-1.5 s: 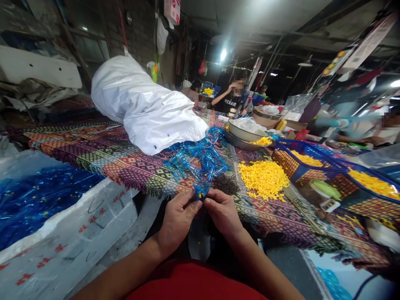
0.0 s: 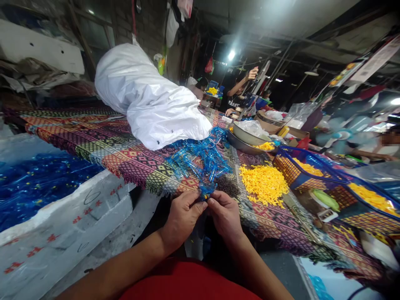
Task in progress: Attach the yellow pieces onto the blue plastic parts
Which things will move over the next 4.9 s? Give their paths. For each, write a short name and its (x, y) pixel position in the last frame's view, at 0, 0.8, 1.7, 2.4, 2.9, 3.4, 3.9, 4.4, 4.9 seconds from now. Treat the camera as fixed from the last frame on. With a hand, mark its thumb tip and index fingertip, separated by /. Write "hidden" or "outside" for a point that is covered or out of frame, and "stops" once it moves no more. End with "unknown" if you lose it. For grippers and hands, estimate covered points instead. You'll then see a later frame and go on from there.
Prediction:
translucent blue plastic shell half: (204, 195) (207, 196) (206, 195) (201, 202) (190, 202) (198, 202) (204, 203) (207, 201) (207, 200)
translucent blue plastic shell half: (208, 193) (211, 192) (210, 191) (206, 182) hidden hidden hidden hidden hidden
small yellow plastic piece: (206, 197) (209, 197) hidden (200, 190) (190, 190) (196, 195) (204, 199) stops
left hand: (206, 202)/(210, 197) (209, 203)/(214, 199) (209, 201)/(214, 198) (202, 193)/(207, 189) (191, 193)/(193, 195) (198, 198)/(203, 199) (206, 203)/(211, 201) (209, 205)/(212, 204) (208, 205)/(211, 206)
right hand: (209, 200)/(209, 197) (211, 200)/(213, 197) (212, 200)/(214, 195) (202, 192)/(206, 190) (205, 189)/(207, 191) (203, 197)/(200, 198) (210, 201)/(206, 202) (213, 208)/(206, 204) (216, 204)/(210, 201)

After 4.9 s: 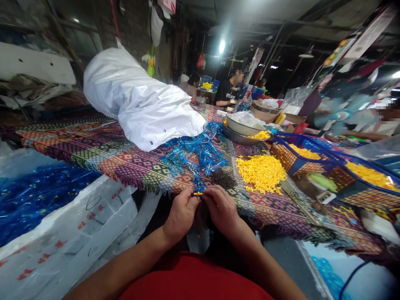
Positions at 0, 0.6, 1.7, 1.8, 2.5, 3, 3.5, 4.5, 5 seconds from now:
translucent blue plastic shell half: (199, 193) (199, 193) (198, 195) (198, 197) (187, 189) (183, 191) (185, 205) (190, 203) (195, 192)
small yellow plastic piece: (198, 193) (198, 194) (201, 192) (200, 191) hidden hidden (188, 193) (193, 188) (198, 191)
left hand: (200, 198)/(203, 199) (201, 199)/(204, 199) (203, 195)/(206, 196) (201, 194)/(206, 195) (190, 196)/(192, 194) (186, 197)/(186, 196) (189, 194)/(190, 197) (194, 193)/(194, 187) (200, 197)/(200, 187)
right hand: (208, 197)/(201, 195) (206, 199)/(201, 199) (208, 196)/(201, 193) (207, 196)/(200, 194) (194, 196)/(187, 195) (186, 196)/(183, 199) (197, 194)/(192, 194) (205, 184)/(204, 175) (206, 194)/(203, 185)

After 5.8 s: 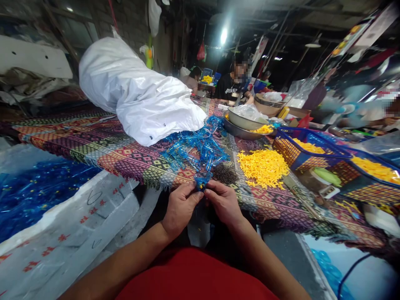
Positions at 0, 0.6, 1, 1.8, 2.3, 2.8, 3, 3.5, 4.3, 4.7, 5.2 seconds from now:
translucent blue plastic shell half: (199, 184) (202, 188) (203, 192) (204, 192) (200, 187) (192, 184) (190, 187) (190, 177) (206, 199) (202, 196) (197, 198)
translucent blue plastic shell half: (203, 182) (205, 186) (206, 192) (207, 192) (202, 185) (195, 182) (193, 190) (193, 175) (209, 199) (205, 196) (200, 197)
small yellow plastic piece: (201, 188) hidden hidden hidden hidden (193, 187) (193, 185) (191, 181) hidden hidden hidden
left hand: (203, 193)/(206, 184) (202, 190)/(206, 182) (202, 195)/(203, 184) (200, 194)/(204, 203) (202, 199)/(202, 207) (200, 188)/(201, 184) (195, 179)/(195, 177) (204, 186)/(200, 185) (207, 210)/(210, 207) (204, 207)/(206, 201) (194, 204)/(194, 203)
right hand: (204, 191)/(204, 190) (203, 190)/(206, 192) (207, 185)/(207, 185) (208, 182)/(209, 183) (200, 183)/(199, 186) (193, 200)/(196, 204) (192, 201)/(195, 208) (192, 207)/(194, 215) (193, 202)/(198, 193) (206, 181)/(207, 183) (201, 202)/(195, 192)

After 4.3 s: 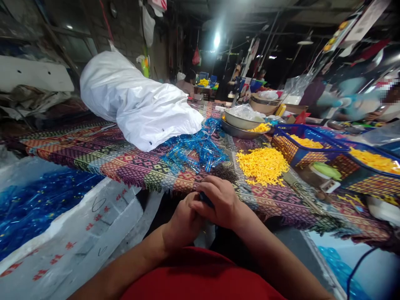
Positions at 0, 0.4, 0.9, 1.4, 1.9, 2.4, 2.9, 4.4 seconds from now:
translucent blue plastic shell half: (204, 198) (202, 197) (197, 198) (187, 189) (202, 196) (202, 191) (201, 190) (195, 192)
translucent blue plastic shell half: (207, 198) (204, 196) (200, 197) (189, 187) (204, 195) (205, 191) (203, 190) (197, 191)
left hand: (206, 210)/(209, 206) (204, 207)/(206, 201) (194, 205)/(195, 204) (195, 190)/(195, 186) (204, 204)/(207, 201) (201, 201)/(201, 198) (201, 199)/(200, 202) (185, 195)/(188, 186)
right hand: (192, 202)/(196, 193) (204, 182)/(205, 183) (200, 202)/(195, 192) (201, 196)/(198, 187) (201, 202)/(199, 192) (202, 195)/(202, 189) stops

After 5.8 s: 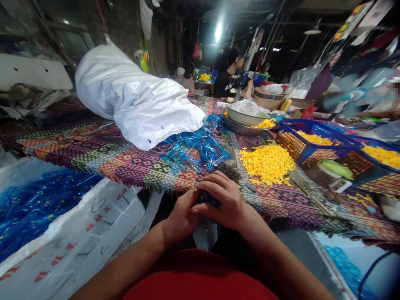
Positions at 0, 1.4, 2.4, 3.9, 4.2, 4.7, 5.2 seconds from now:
translucent blue plastic shell half: (208, 198) (198, 184) (201, 200) (201, 198) stops
translucent blue plastic shell half: (211, 198) (201, 183) (206, 202) (203, 198) (202, 199) (200, 199) (202, 196)
left hand: (205, 205)/(208, 199) (197, 192)/(203, 189) (195, 201)/(200, 201) (206, 204)/(206, 202) (206, 206)/(206, 207) (202, 208)/(203, 208) (200, 205)/(199, 209)
right hand: (193, 211)/(194, 188) (205, 188)/(203, 183) (203, 207)/(204, 195) (203, 186)/(197, 190) (201, 184)/(198, 190) (200, 185)/(196, 192) (202, 190)/(195, 179)

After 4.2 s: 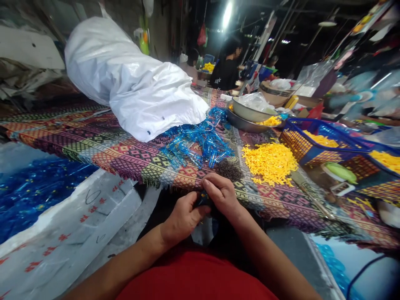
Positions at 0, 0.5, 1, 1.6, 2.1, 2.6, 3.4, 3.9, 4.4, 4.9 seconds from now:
translucent blue plastic shell half: (203, 198) (200, 198) (202, 196) (202, 208) (205, 207) (202, 207) (195, 207) (200, 162) (198, 163) (199, 159)
translucent blue plastic shell half: (206, 198) (202, 197) (205, 195) (205, 205) (207, 206) (204, 206) (197, 206) (203, 162) (201, 163) (203, 158)
small yellow plastic piece: hidden (200, 196) (200, 197) (203, 206) hidden hidden (199, 188) hidden hidden hidden
left hand: (210, 206)/(208, 206) (204, 207)/(205, 206) (203, 204)/(200, 208) (202, 212)/(207, 213) (202, 216)/(201, 213) (199, 215)/(205, 209) (200, 199)/(204, 188) (200, 170)/(203, 148) (195, 169)/(198, 154) (196, 173)/(201, 167)
right hand: (205, 182)/(201, 188) (204, 183)/(199, 190) (206, 190)/(198, 176) (213, 210)/(204, 193) (207, 212)/(202, 201) (210, 210)/(204, 196) (211, 189)/(208, 182) (206, 167)/(203, 162) (201, 169)/(201, 162) (200, 167)/(203, 152)

